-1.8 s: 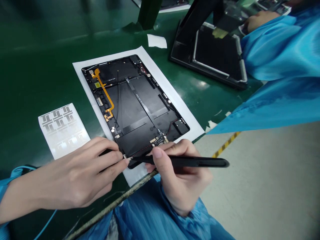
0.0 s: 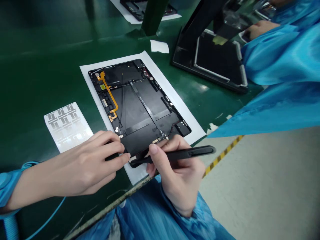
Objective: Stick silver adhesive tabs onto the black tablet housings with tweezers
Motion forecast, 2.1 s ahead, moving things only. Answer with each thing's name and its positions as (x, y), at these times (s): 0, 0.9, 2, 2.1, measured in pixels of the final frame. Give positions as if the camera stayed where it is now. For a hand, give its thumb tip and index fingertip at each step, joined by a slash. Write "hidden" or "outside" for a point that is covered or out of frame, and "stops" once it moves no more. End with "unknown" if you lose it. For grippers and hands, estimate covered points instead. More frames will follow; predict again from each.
black tweezers: (174, 155) (182, 172) (174, 152) (175, 154)
left hand: (115, 161)/(130, 159) (115, 162)/(131, 161) (116, 167)/(130, 167) (116, 167)/(129, 168)
right hand: (150, 142)/(157, 159) (148, 156)/(155, 168) (146, 161)/(151, 154) (143, 162)/(149, 155)

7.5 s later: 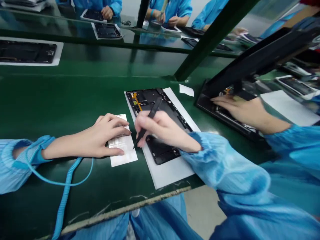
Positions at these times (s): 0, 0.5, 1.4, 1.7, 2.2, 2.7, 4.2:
black tweezers: (149, 121) (138, 135) (139, 134) (138, 135) (136, 134) (135, 133) (212, 182)
silver adhesive tab: hidden hidden hidden hidden hidden (123, 154) (163, 172)
left hand: (123, 150)/(129, 136) (121, 147)/(127, 139) (121, 148)/(126, 139) (121, 147)/(126, 138) (121, 147)/(126, 137) (121, 146)/(128, 136) (150, 182)/(151, 177)
right hand: (133, 119)/(139, 132) (126, 139)/(132, 142) (123, 138)/(134, 142) (123, 139)/(133, 142) (121, 138)/(132, 141) (124, 135)/(131, 140) (198, 173)/(193, 174)

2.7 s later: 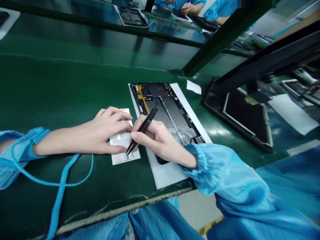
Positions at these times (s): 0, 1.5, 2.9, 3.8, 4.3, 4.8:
black tweezers: (142, 131) (222, 188) (213, 191) (205, 183) stops
silver adhesive tab: (126, 154) (167, 174) (162, 172) (159, 170) stops
left hand: (123, 142)/(130, 132) (153, 183)/(154, 177) (149, 180)/(157, 177) (149, 179)/(158, 175) (152, 181)/(159, 175) (149, 180)/(159, 176)
right hand: (130, 133)/(135, 138) (207, 177)/(200, 178) (188, 168)/(190, 182) (180, 166)/(183, 176) (181, 166)/(183, 173) (178, 165)/(181, 176)

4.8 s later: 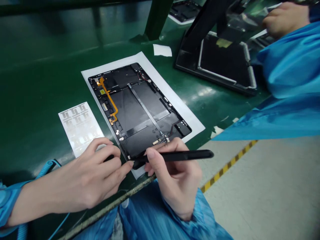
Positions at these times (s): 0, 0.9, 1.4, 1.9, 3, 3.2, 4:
black tweezers: (173, 157) (176, 158) (175, 159) (179, 168) (165, 152) (179, 146) (181, 134)
left hand: (121, 173)/(133, 164) (116, 163)/(129, 157) (115, 162)/(130, 158) (116, 166)/(131, 160) (118, 171)/(127, 166) (118, 170)/(131, 163) (100, 56)/(97, 58)
right hand: (147, 147)/(151, 158) (153, 147)/(157, 161) (150, 149)/(155, 162) (151, 155)/(155, 166) (140, 158)/(146, 157) (155, 146)/(156, 148) (181, 121)/(171, 127)

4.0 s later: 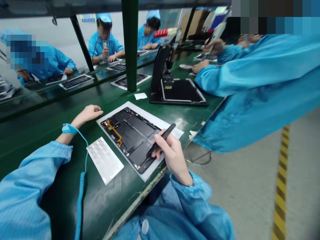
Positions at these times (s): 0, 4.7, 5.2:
black tweezers: (160, 141) hidden (88, 103)

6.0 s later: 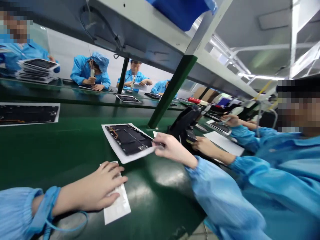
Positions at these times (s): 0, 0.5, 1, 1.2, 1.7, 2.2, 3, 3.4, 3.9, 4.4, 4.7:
black tweezers: (158, 143) (189, 168) (122, 184) (121, 182) (122, 186) (120, 184) (177, 176) (188, 198) (184, 219) (182, 225) (181, 226)
black tablet housing on white liner: (130, 139) (144, 170) stops
silver adhesive tab: hidden hidden hidden hidden hidden (109, 209) (146, 194) (165, 217) (148, 210) (146, 217) (146, 217)
left hand: (117, 190)/(129, 180) (113, 195)/(120, 178) (112, 191)/(117, 181) (105, 202)/(120, 182) (105, 205)/(122, 181) (107, 205)/(122, 182) (114, 199)/(126, 180) (143, 234)/(148, 235) outside (138, 229)/(141, 231) (140, 229)/(140, 235)
right hand: (155, 149)/(154, 149) (172, 161)/(166, 172) (117, 195)/(117, 193) (112, 187)/(114, 191) (112, 189)/(117, 195) (113, 186)/(116, 194) (165, 178)/(163, 181) (184, 190)/(176, 201) (167, 205)/(172, 218) (164, 208)/(170, 224) (162, 208)/(169, 225)

